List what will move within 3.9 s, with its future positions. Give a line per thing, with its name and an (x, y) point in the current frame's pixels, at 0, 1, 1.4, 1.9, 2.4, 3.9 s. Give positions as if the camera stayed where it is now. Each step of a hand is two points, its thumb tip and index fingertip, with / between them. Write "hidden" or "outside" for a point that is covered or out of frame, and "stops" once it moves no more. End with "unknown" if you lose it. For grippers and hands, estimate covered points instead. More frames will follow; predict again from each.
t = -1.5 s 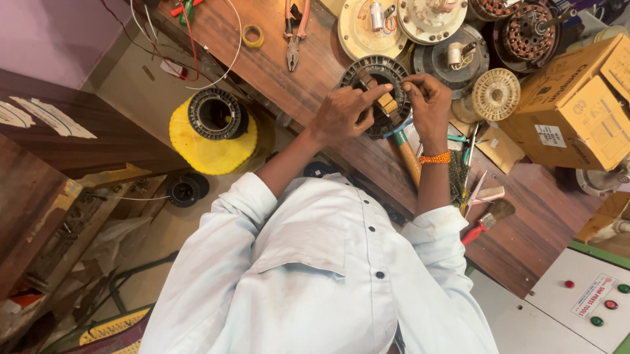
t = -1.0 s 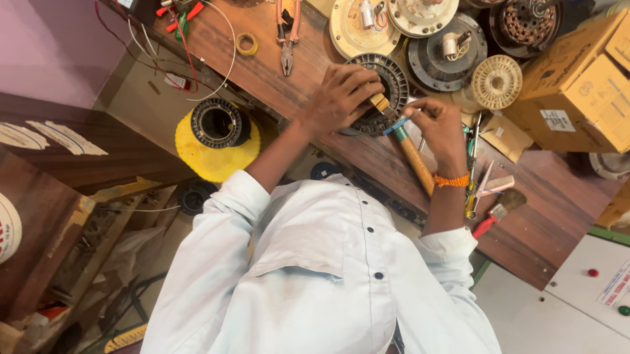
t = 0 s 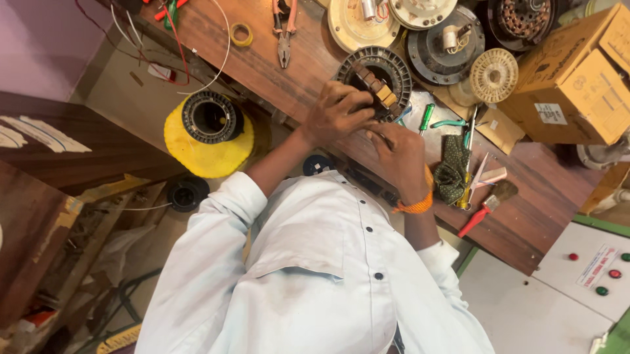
left hand: (379, 125)/(376, 110) (367, 99)/(361, 105) (376, 98)/(396, 79) (372, 99)/(396, 83) (383, 122)/(380, 110) (368, 95)/(392, 87)
right hand: (370, 134)/(370, 126) (393, 75)/(394, 74) (409, 99)/(411, 97) (382, 118)/(381, 114) (379, 139)/(377, 132) (392, 110)/(394, 107)

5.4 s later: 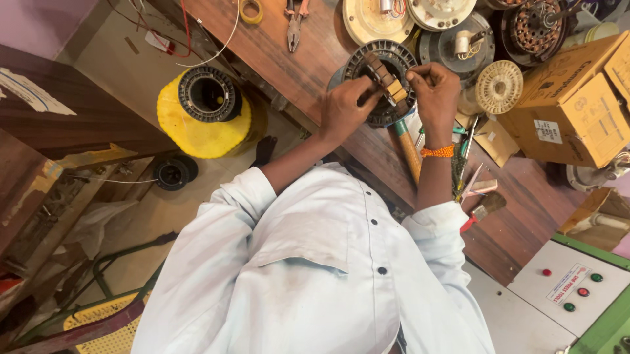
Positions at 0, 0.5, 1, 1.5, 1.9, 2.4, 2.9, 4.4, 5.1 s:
left hand: (378, 93)/(370, 90) (382, 98)/(399, 86) (374, 111)/(394, 102) (375, 100)/(375, 77) (372, 94)/(369, 66) (382, 93)/(395, 75) (378, 96)/(396, 83) (373, 93)/(364, 99) (375, 101)/(394, 82)
right hand: (409, 76)/(411, 76) (405, 113)/(405, 110) (369, 123)/(367, 123) (408, 83)/(410, 85) (401, 74)/(402, 75) (406, 89)/(406, 89) (402, 110)/(400, 106) (399, 72)/(399, 72) (410, 112)/(410, 109)

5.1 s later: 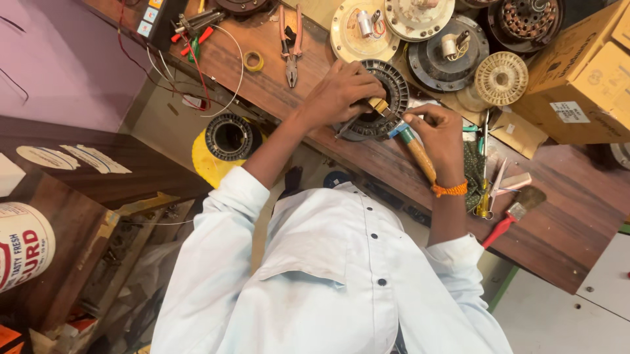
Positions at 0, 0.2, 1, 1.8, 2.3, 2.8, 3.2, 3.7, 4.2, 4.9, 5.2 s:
left hand: (370, 114)/(383, 94) (368, 113)/(383, 94) (369, 110)/(364, 113) (375, 110)/(384, 87) (370, 110)/(387, 94) (381, 136)/(378, 113) (363, 103)/(360, 91) (367, 119)/(367, 116) (361, 104)/(357, 102) (369, 114)/(387, 93) (367, 114)/(386, 96)
right hand: (406, 119)/(406, 116) (390, 126)/(388, 122) (396, 102)/(391, 100) (412, 103)/(413, 98) (378, 125)/(376, 122) (381, 139)/(380, 134) (391, 87)/(394, 88) (398, 78)/(399, 77) (401, 84)/(402, 81) (401, 126)/(397, 121) (371, 132)/(366, 128)

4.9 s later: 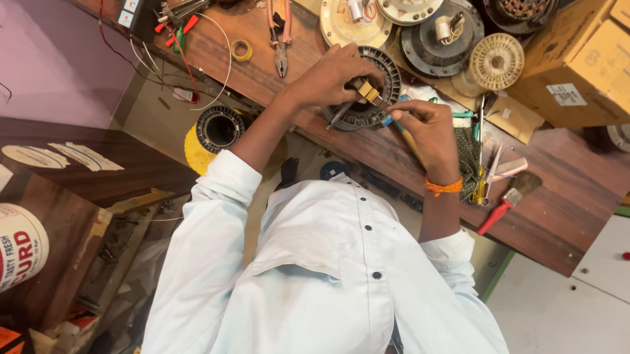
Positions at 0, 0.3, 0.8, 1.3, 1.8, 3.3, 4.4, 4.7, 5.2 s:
fan motor stator with copper windings: (365, 88) (367, 88) (364, 81) (366, 81) (368, 88) (362, 80) (357, 77) (362, 85) (365, 90)
left hand: (362, 102)/(379, 80) (360, 102)/(379, 83) (365, 118)/(358, 115) (356, 101)/(348, 107) (364, 100)/(366, 77) (362, 100)/(342, 75) (353, 87)/(344, 80) (347, 95)/(371, 71) (352, 91)/(375, 78)
right hand: (394, 113)/(391, 108) (364, 120)/(359, 117) (373, 119)/(373, 117) (382, 73)/(384, 73) (409, 97)/(412, 98) (379, 95)/(378, 93) (398, 81)/(399, 80) (405, 92)/(405, 89) (370, 124)/(367, 117)

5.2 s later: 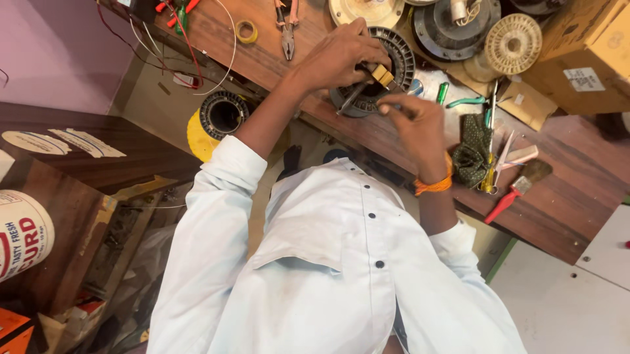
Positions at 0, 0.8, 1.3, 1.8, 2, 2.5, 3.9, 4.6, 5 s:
left hand: (365, 74)/(390, 60) (373, 85)/(362, 60) (375, 78)/(353, 48) (379, 75)/(379, 42) (376, 79)/(390, 63) (377, 77)/(391, 60) (369, 79)/(368, 53) (380, 87)/(388, 64) (380, 89)/(392, 65)
right hand: (384, 108)/(381, 101) (393, 57)/(394, 58) (398, 62)/(398, 61) (416, 78)/(416, 79) (419, 90)/(417, 90) (383, 102)/(379, 99) (406, 73)/(406, 70) (407, 81)/(408, 79) (403, 98)/(402, 93)

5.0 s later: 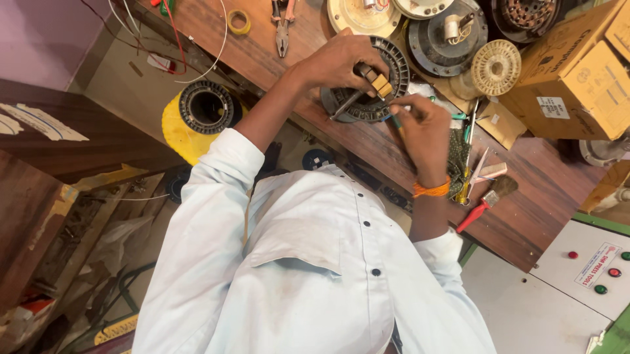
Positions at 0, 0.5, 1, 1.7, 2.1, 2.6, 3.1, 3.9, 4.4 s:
left hand: (374, 98)/(387, 76) (367, 104)/(375, 93) (364, 95)/(359, 90) (377, 86)/(377, 65) (370, 93)/(384, 73) (365, 112)/(373, 102) (363, 92)/(353, 98) (363, 84)/(359, 72) (370, 92)/(388, 71)
right hand: (396, 109)/(395, 104) (367, 126)/(365, 123) (395, 66)/(397, 66) (407, 92)/(409, 91) (393, 114)/(392, 110) (362, 117)/(361, 117) (394, 71)/(397, 70) (404, 84)/(405, 84) (397, 104)/(397, 102)

